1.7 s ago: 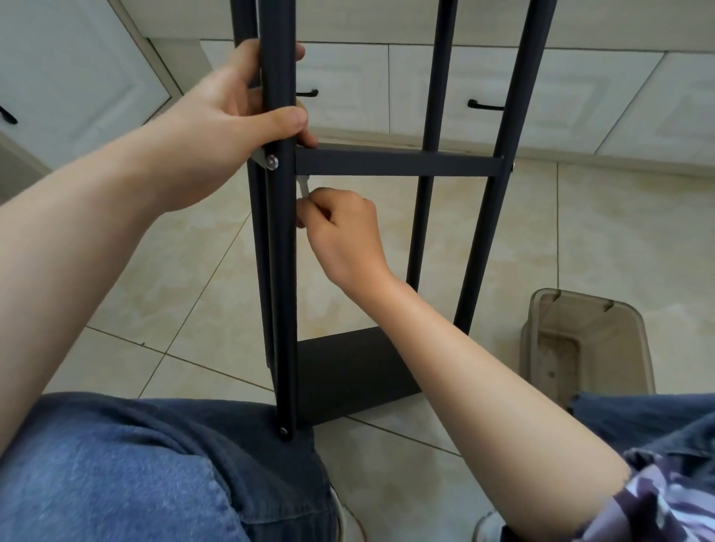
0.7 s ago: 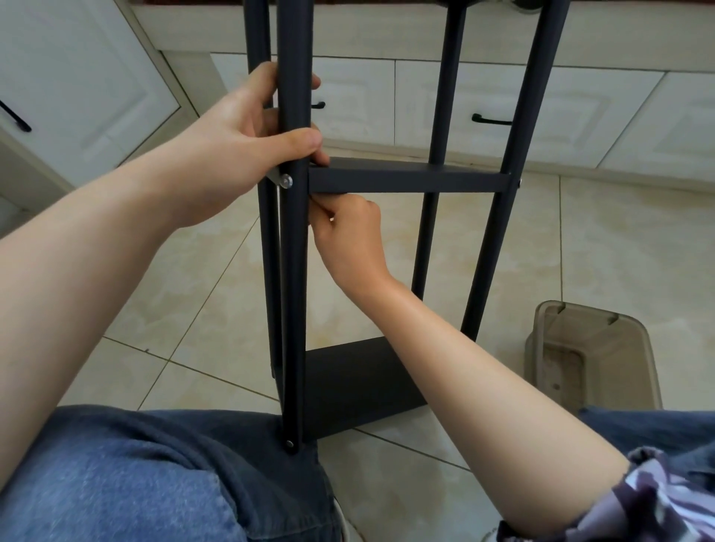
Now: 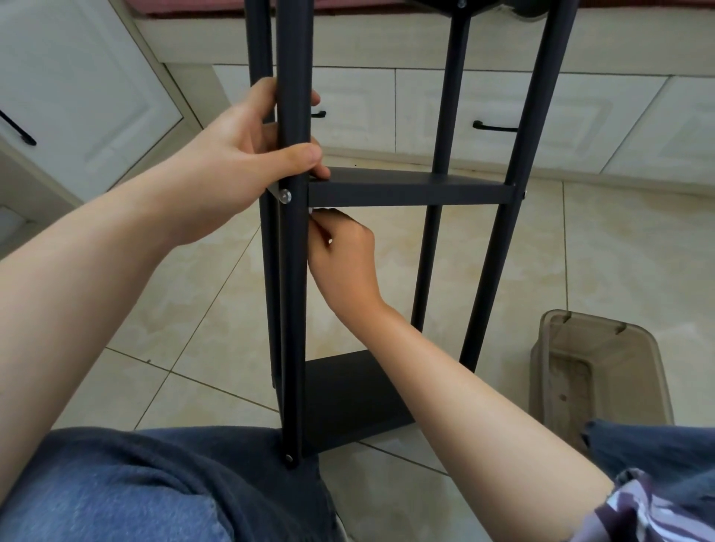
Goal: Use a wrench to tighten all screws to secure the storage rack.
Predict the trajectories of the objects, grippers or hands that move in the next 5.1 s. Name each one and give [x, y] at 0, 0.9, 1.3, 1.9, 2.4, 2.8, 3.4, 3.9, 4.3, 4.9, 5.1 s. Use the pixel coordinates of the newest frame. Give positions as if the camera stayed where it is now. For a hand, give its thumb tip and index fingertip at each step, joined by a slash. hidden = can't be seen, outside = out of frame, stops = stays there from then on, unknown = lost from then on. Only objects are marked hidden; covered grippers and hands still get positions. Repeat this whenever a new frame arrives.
black three-tier storage rack: [384, 192] [381, 190] [382, 190] [381, 190] [386, 189] [414, 214] [426, 220] [443, 221] [432, 227] [429, 201] [437, 188]
small silver wrench: hidden [313, 214] [313, 214] [327, 225] [338, 234] [452, 276] [572, 356] [555, 392] stops
left hand: [319, 147]/[319, 101] [315, 146]/[314, 101] [316, 145]/[316, 103] [316, 149]/[314, 108] [330, 149]/[326, 107] [404, 195]/[393, 139] [397, 212]/[394, 152] [405, 209]/[394, 163] [420, 207]/[395, 194] [330, 168]/[335, 97] [322, 165]/[322, 120]
right hand: [307, 221]/[301, 242] [314, 222]/[302, 248] [311, 215]/[297, 231] [301, 208]/[292, 215] [335, 250]/[337, 278] [460, 294]/[452, 314] [604, 388]/[603, 399] [588, 302]/[575, 306] [575, 176]/[585, 168] [626, 102]/[649, 65] [629, 96]/[656, 59]

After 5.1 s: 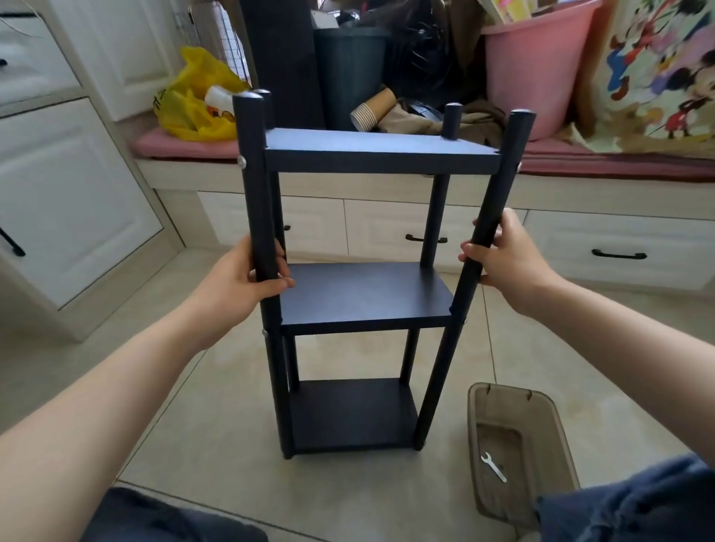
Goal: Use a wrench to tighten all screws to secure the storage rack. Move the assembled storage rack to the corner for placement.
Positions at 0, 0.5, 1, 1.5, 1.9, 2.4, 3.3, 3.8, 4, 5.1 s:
black three-tier storage rack: [360, 295] [358, 294] [350, 266] [350, 213] [341, 105] outside hidden hidden hidden hidden
left hand: [282, 283]/[283, 256] [268, 255]/[263, 251] [264, 226]/[262, 228] [275, 161]/[281, 177] [248, 82]/[253, 92] outside unknown
right hand: [465, 241]/[474, 224] [455, 225]/[456, 219] [438, 170]/[437, 171] [416, 151]/[414, 155] [431, 70]/[434, 72] outside unknown

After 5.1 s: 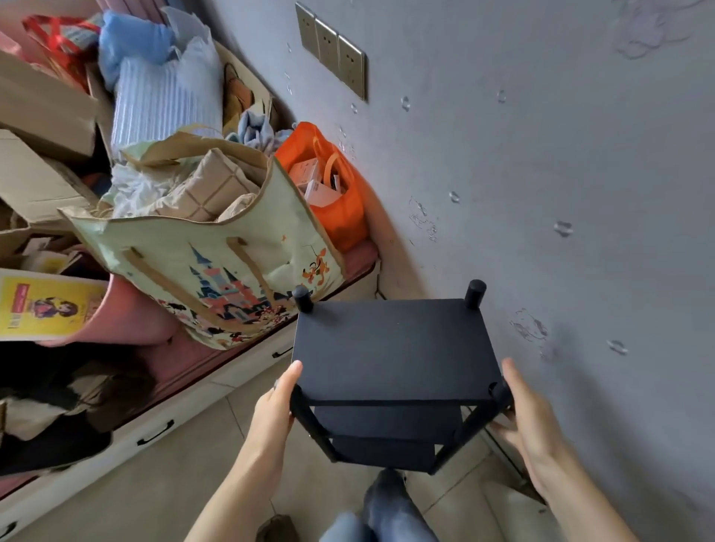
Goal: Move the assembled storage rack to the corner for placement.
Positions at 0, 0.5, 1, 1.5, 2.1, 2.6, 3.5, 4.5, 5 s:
black three-tier storage rack: [391, 386] [390, 329] [386, 329] [386, 333] [381, 336] [380, 338] [390, 309] [390, 292] [388, 290]
left hand: [303, 362]/[313, 368] [324, 334]/[324, 341] [329, 339]/[328, 337] [335, 327]/[339, 326] [340, 340]/[307, 331] [379, 350]/[355, 348] [383, 313]/[363, 300] [381, 295]/[361, 281] [377, 296]/[349, 283]
right hand: [503, 358]/[478, 372] [451, 361]/[462, 360] [434, 369]/[432, 365] [428, 379]/[427, 378] [403, 318]/[400, 308] [381, 324]/[387, 305] [397, 301]/[413, 286] [404, 281]/[414, 271] [431, 314]/[436, 302]

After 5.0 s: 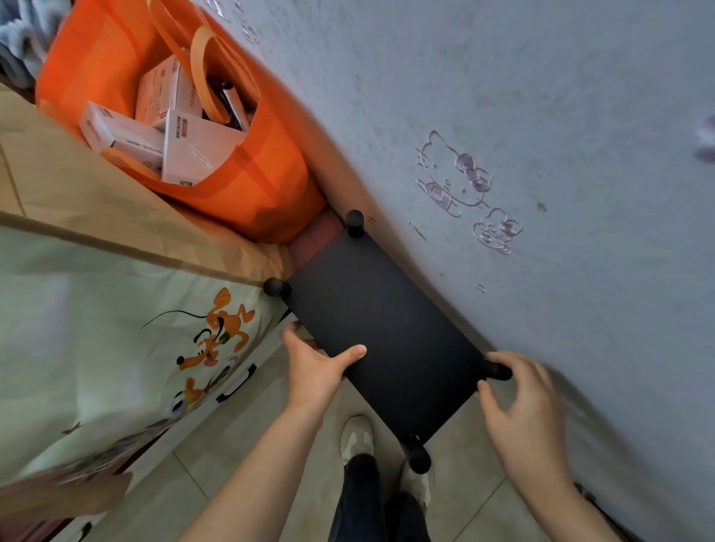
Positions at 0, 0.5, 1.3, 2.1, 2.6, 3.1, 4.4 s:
left hand: [362, 345]/[304, 319] [369, 306]/[322, 244] [361, 211]/[346, 216] [356, 227]/[345, 216] [339, 245]/[321, 216] [308, 330]/[275, 319] [330, 319]/[309, 302]
right hand: [480, 385]/[487, 357] [471, 353]/[462, 362] [474, 337]/[470, 337] [475, 339]/[469, 339] [462, 367]/[462, 354] [434, 383]/[444, 366] [447, 381]/[455, 362]

